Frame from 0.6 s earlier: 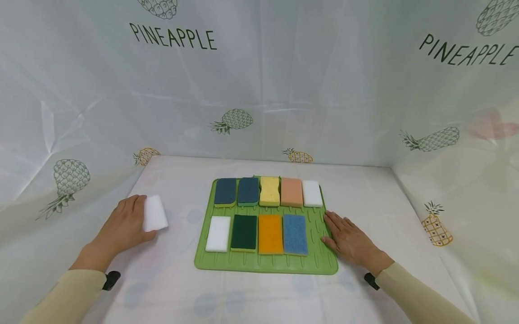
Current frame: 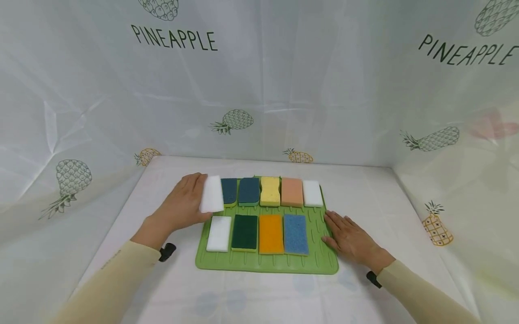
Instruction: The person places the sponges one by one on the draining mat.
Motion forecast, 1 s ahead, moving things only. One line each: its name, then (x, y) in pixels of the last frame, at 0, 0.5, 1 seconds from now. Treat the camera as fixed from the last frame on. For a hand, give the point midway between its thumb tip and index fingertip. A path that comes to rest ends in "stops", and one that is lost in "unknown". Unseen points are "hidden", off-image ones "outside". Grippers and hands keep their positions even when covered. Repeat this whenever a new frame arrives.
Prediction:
white sponge: (212, 194) (295, 217) (324, 234)
left hand: (207, 197) (295, 218) (325, 236)

